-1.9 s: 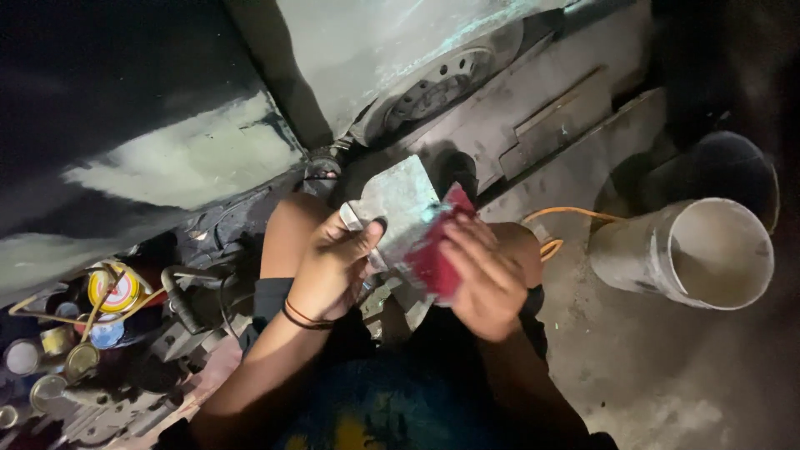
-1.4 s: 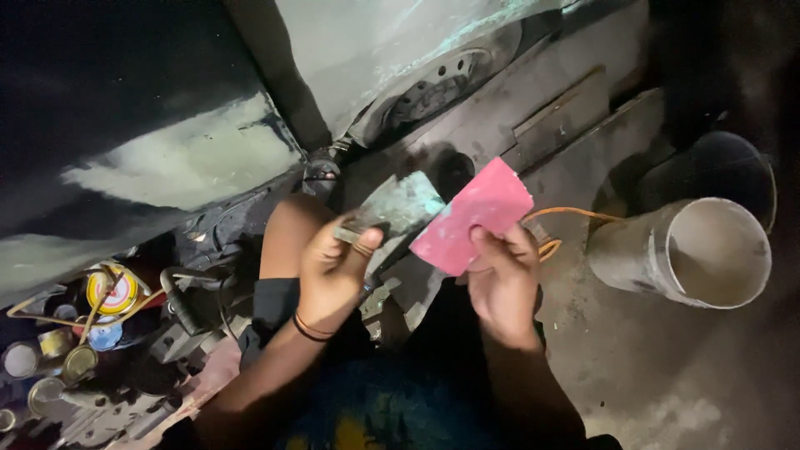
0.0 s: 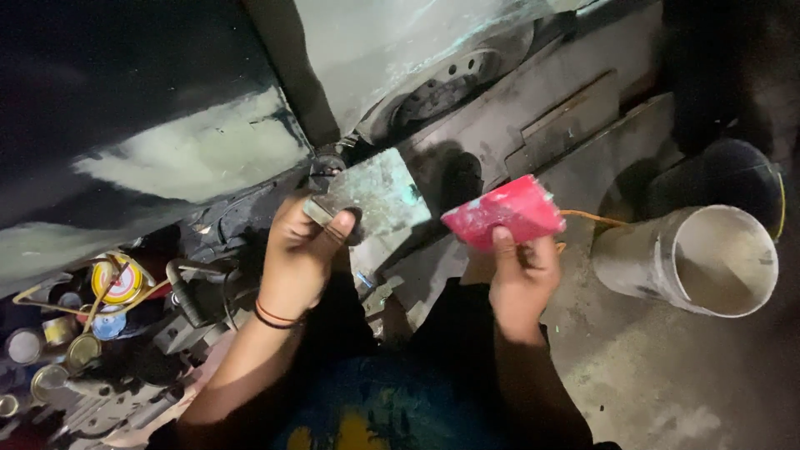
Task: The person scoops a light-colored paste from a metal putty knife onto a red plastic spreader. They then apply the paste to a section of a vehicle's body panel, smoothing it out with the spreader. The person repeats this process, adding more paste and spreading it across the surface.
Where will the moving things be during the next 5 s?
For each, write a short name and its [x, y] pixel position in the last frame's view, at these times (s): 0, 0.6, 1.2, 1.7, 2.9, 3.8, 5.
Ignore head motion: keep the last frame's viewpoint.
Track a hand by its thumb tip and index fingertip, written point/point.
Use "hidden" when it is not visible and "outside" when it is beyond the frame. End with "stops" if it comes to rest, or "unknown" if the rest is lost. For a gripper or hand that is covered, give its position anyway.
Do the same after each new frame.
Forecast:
metal putty knife: [372, 200] [423, 217] [403, 205] [398, 209] [400, 211] [420, 219] [397, 208]
red plastic spreader: [505, 214] [477, 206] [429, 243] [500, 223] [456, 248] [471, 213] [500, 211]
left hand: [339, 216]/[340, 215] [403, 236]/[410, 216] [390, 218]/[392, 215] [373, 228]/[376, 224] [371, 224]/[376, 215] [396, 245]/[404, 224] [371, 232]/[370, 214]
right hand: [503, 230]/[506, 218] [472, 223]/[481, 199] [443, 252]/[428, 241] [500, 237]/[513, 214] [474, 258]/[460, 242] [471, 223]/[480, 197] [503, 227]/[515, 207]

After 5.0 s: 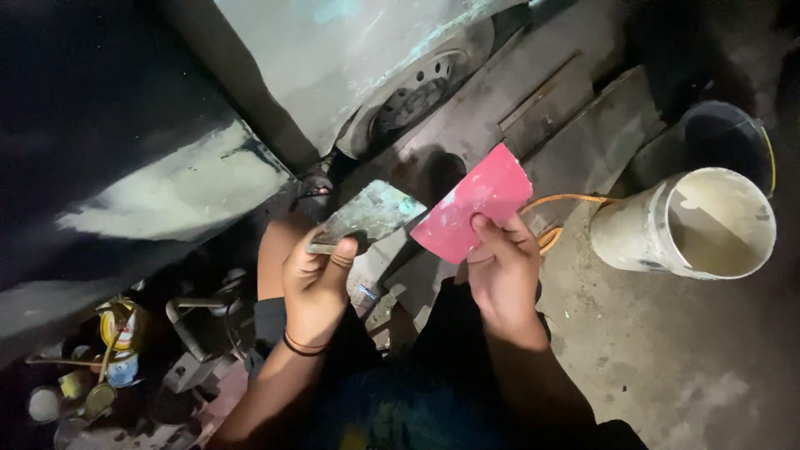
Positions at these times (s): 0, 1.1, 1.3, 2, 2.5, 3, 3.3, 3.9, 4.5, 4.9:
metal putty knife: [372, 215] [377, 207] [377, 215] [398, 231] [391, 220] [357, 212] [379, 217] [386, 211] [345, 205] [381, 217]
red plastic spreader: [474, 204] [396, 262] [423, 246] [460, 213] [437, 252] [478, 204] [443, 204] [477, 212] [488, 197] [443, 205]
left hand: [350, 241]/[347, 224] [367, 233]/[372, 221] [359, 232]/[364, 220] [383, 260]/[373, 240] [369, 243]/[373, 231] [332, 237]/[332, 224] [359, 248]/[360, 227] [367, 231]/[370, 223] [327, 231]/[326, 225] [364, 253]/[360, 230]
right hand: [479, 220]/[488, 198] [406, 277]/[397, 265] [432, 260]/[422, 243] [459, 226]/[470, 204] [435, 323]/[434, 253] [479, 217]/[490, 203] [446, 219]/[453, 199] [468, 223]/[471, 211] [485, 218]/[490, 212] [442, 220]/[448, 199]

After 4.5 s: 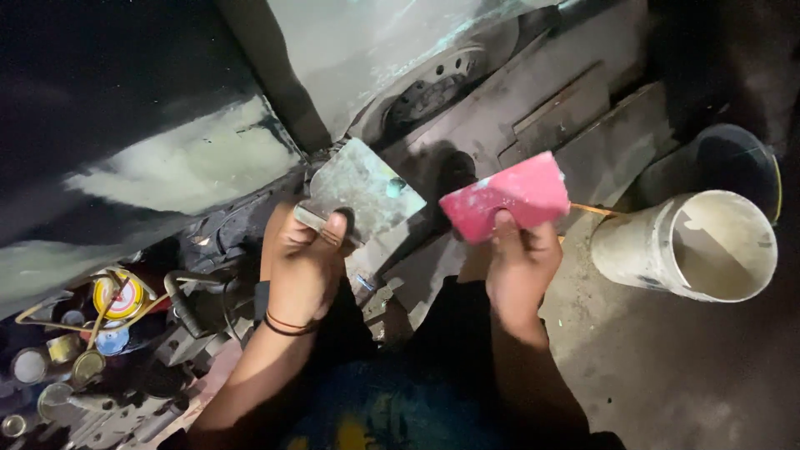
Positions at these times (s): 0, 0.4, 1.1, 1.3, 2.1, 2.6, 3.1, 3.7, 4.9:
metal putty knife: [362, 193] [399, 208] [385, 204] [367, 190] [414, 220] [400, 185] [388, 208] [375, 203] [373, 203]
red plastic spreader: [506, 198] [462, 201] [458, 215] [513, 198] [471, 200] [448, 175] outside hidden outside
left hand: [341, 217]/[341, 210] [379, 242]/[376, 219] [364, 213]/[369, 198] [340, 217]/[343, 216] [421, 235]/[425, 206] [389, 211]/[386, 206] [370, 220]/[372, 218] [358, 214]/[359, 208] [354, 214]/[354, 210]
right hand: [501, 219]/[506, 213] [460, 216]/[468, 196] [473, 239]/[463, 213] [506, 219]/[511, 211] [469, 206]/[474, 190] [450, 184]/[457, 167] [490, 2]/outside outside outside

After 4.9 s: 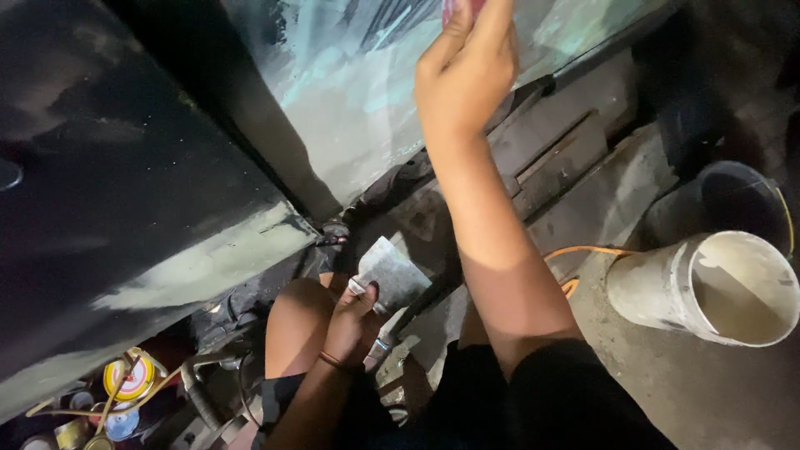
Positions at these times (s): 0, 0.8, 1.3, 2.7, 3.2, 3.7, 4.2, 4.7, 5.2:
metal putty knife: [390, 275] [386, 273] [381, 271] [386, 269] [389, 271] [392, 274] [386, 297] [393, 305] [408, 336]
red plastic spreader: [458, 9] [423, 29] hidden [479, 1] [472, 1] [465, 0] [445, 185] [477, 371] [502, 317]
left hand: [372, 288]/[372, 283] [368, 286]/[370, 277] [361, 288]/[364, 279] [370, 282]/[375, 283] [372, 288]/[376, 280] [374, 288]/[367, 288] [372, 312]/[368, 304] [386, 324]/[381, 308] [392, 348]/[384, 328]
right hand: [470, 9]/outside [427, 44]/[449, 13] [503, 3]/outside [514, 1]/outside unknown

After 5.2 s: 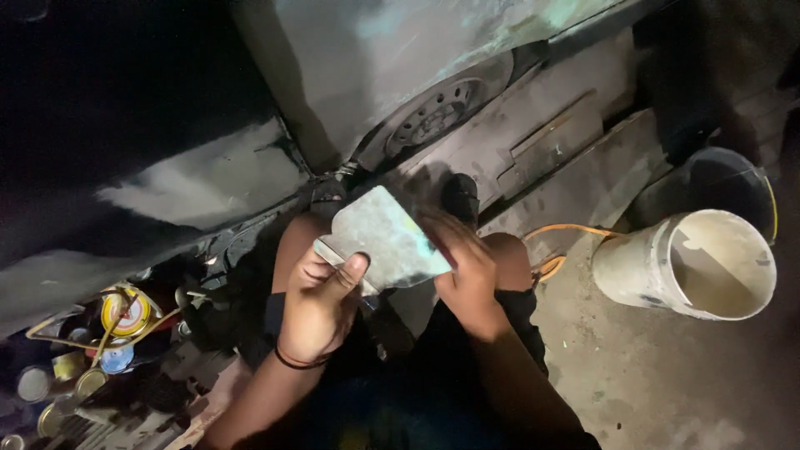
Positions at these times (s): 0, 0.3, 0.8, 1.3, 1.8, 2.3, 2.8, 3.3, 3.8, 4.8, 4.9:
metal putty knife: [382, 240] [372, 225] [399, 231] [391, 219] [385, 231] [377, 227] [402, 225] [382, 222] [375, 232] [399, 227] [392, 226]
red plastic spreader: [469, 230] [483, 222] [458, 214] [443, 247] [441, 253] [481, 224] [448, 224] [424, 255] [445, 232] [489, 239] [446, 260]
left hand: [366, 247]/[361, 233] [348, 248]/[343, 235] [384, 247]/[388, 228] [368, 239]/[371, 237] [365, 248]/[363, 249] [358, 249]/[356, 230] [386, 249]/[387, 231] [365, 243]/[364, 238] [355, 246]/[346, 243] [380, 244]/[380, 244] [378, 246]/[378, 244]
right hand: [439, 244]/[433, 224] [483, 233]/[503, 208] [459, 221]/[474, 193] [443, 261]/[442, 230] [448, 256]/[434, 230] [487, 235]/[501, 210] [452, 237]/[457, 210] [432, 263]/[419, 243] [451, 246]/[445, 232] [477, 253]/[487, 248] [442, 271]/[446, 258]

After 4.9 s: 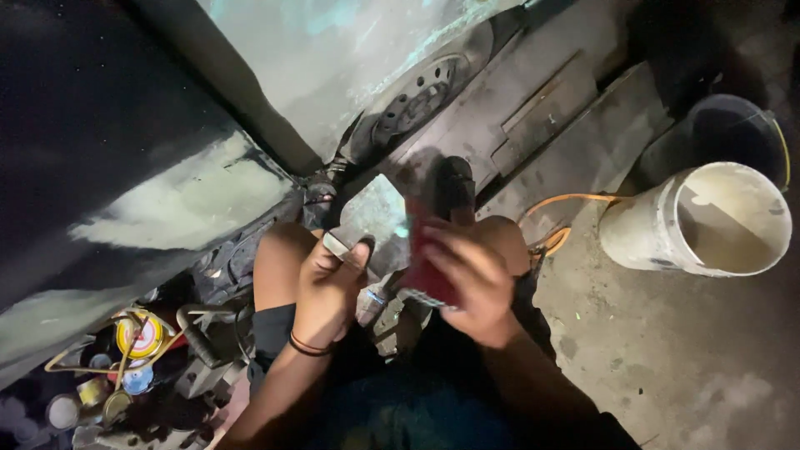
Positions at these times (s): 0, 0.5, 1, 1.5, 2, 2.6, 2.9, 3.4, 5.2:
metal putty knife: [374, 225] [361, 223] [387, 220] [370, 217] [359, 224] [387, 226] [360, 214] [359, 224] [330, 207]
red plastic spreader: [429, 256] [461, 221] [424, 217] [429, 253] [459, 209] [433, 215] [460, 217] [454, 206] hidden
left hand: [362, 248]/[363, 245] [346, 249]/[344, 231] [364, 245]/[374, 229] [349, 241]/[355, 232] [338, 253]/[337, 238] [343, 250]/[379, 231] [344, 236]/[346, 242] [341, 242]/[337, 239] [317, 224]/[314, 228]
right hand: [426, 268]/[429, 255] [465, 230]/[476, 209] [428, 226]/[431, 203] [432, 260]/[421, 248] [462, 222]/[470, 202] [430, 227]/[434, 218] [448, 229]/[450, 215] [459, 223]/[459, 204] outside

